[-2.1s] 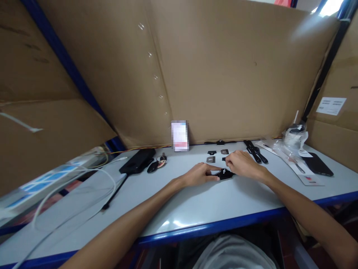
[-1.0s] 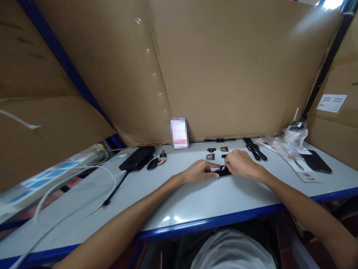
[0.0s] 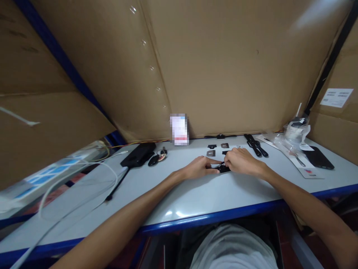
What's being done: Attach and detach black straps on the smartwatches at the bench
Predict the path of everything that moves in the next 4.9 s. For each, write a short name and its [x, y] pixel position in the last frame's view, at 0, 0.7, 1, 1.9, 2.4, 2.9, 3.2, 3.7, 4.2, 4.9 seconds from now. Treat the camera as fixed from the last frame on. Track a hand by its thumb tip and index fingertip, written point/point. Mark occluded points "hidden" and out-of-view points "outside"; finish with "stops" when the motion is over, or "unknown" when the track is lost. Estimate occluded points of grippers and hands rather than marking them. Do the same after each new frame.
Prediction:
right hand: [231, 162]/[230, 167] [229, 161]/[224, 165] [232, 162]/[227, 167] [233, 161]/[230, 164] [232, 160]/[231, 164] [231, 164]/[224, 170] [233, 160]/[230, 164] [228, 166]/[224, 169] [230, 162]/[224, 163] [240, 152]/[236, 152]

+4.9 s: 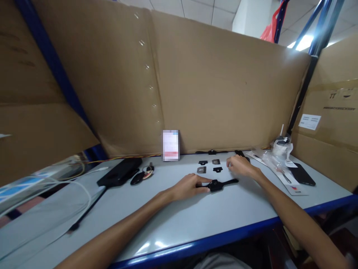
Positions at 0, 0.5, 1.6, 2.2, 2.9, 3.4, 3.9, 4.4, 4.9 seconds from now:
gray square smartwatch body: hidden hidden [210, 180] [212, 181] [215, 173] [238, 147] [239, 152] [236, 162] hidden
left hand: [210, 189]/[214, 182] [211, 189]/[213, 182] [206, 176]/[201, 184] [206, 179]/[204, 185] [209, 185]/[207, 185] [207, 191]/[211, 185] [210, 193]/[218, 185] [212, 198]/[219, 195] [215, 200]/[221, 201]
right hand: [231, 168]/[227, 168] [220, 188]/[214, 182] [213, 178]/[217, 181] [237, 172]/[237, 174] [214, 172]/[217, 172] [239, 146]/[238, 147] [241, 151]/[239, 150] [238, 162]/[237, 161] [245, 153]/[240, 153]

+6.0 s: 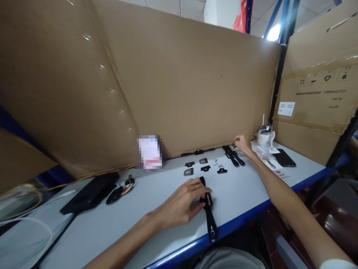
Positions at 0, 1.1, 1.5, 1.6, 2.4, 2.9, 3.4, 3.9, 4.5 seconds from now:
black watch strap: [208, 200] [199, 207] [190, 190] [188, 181] [213, 150] [219, 154] [223, 155] stops
gray square smartwatch body: [235, 144] [203, 187] stops
left hand: [204, 202]/[214, 196] [203, 210]/[202, 211] [201, 179]/[193, 186] [194, 170]/[186, 178] [184, 163]/[184, 168] [187, 166]/[187, 172] stops
right hand: [237, 143]/[234, 142] [215, 156]/[215, 158] [213, 152]/[214, 154] [204, 157]/[206, 164] [219, 152]/[224, 155] [228, 160]/[228, 160] [228, 150]/[232, 151] [225, 154]/[228, 155] [229, 155]/[229, 154]

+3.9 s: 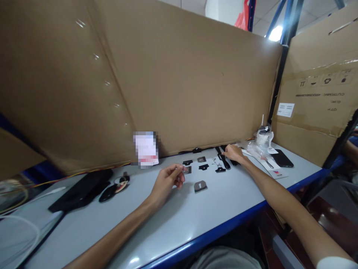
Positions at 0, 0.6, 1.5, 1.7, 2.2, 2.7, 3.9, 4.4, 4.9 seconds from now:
gray square smartwatch body: [200, 186] [200, 186] [191, 182] [193, 185] [193, 189] [192, 188] [190, 190] [193, 197] [194, 199]
small black strap connector: [220, 170] [220, 170] [211, 174] [205, 176] [209, 175] [208, 175] [215, 180] [209, 177] [187, 181]
left hand: [187, 166]/[186, 171] [186, 167]/[186, 171] [183, 188]/[191, 188] [188, 189]/[194, 192] [191, 190]/[197, 191] [190, 191]/[196, 189] [180, 191]/[193, 191] [192, 201]/[196, 193] [174, 178]/[186, 177]
right hand: [223, 153]/[226, 154] [227, 154]/[227, 153] [221, 174]/[213, 175] [217, 176]/[206, 178] [218, 174]/[213, 178] [215, 174]/[212, 177] [212, 176]/[213, 175] [213, 178]/[211, 178] [210, 183]/[208, 187]

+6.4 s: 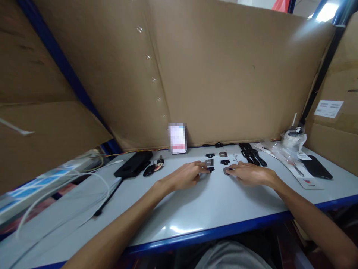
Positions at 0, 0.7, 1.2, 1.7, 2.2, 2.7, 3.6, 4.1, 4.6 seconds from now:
left hand: [194, 176]/[210, 176] [195, 177]/[212, 177] [208, 161]/[212, 156] [213, 155]/[215, 153] [210, 154]/[213, 150] [204, 166]/[214, 163] [216, 167]/[217, 161] stops
right hand: [239, 178]/[225, 176] [239, 178]/[225, 175] [223, 160]/[222, 160] [221, 156]/[219, 153] [224, 155]/[223, 155] [227, 168]/[228, 171] [226, 164]/[225, 165] stops

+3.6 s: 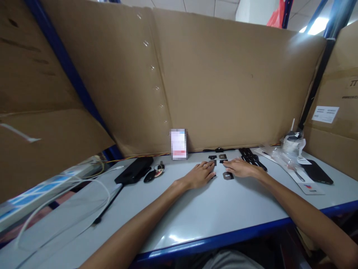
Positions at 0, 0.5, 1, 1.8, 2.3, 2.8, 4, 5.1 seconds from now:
gray square smartwatch body: [228, 176] [228, 176] [228, 176] [228, 176] [228, 176] [226, 171] [224, 168] [224, 168]
small black strap connector: [213, 176] [213, 176] [213, 176] [213, 176] [213, 176] [214, 171] [213, 167] [212, 168]
left hand: [216, 173]/[217, 166] [216, 172]/[217, 166] [216, 172]/[217, 166] [216, 172]/[217, 166] [213, 169]/[215, 162] [210, 186]/[216, 176] [216, 187]/[218, 172] [204, 172]/[214, 169]
right hand: [226, 169]/[225, 170] [226, 169]/[224, 170] [226, 169]/[225, 170] [226, 169]/[225, 170] [228, 167]/[222, 164] [235, 180]/[224, 178] [235, 178]/[221, 171] [235, 178]/[221, 171]

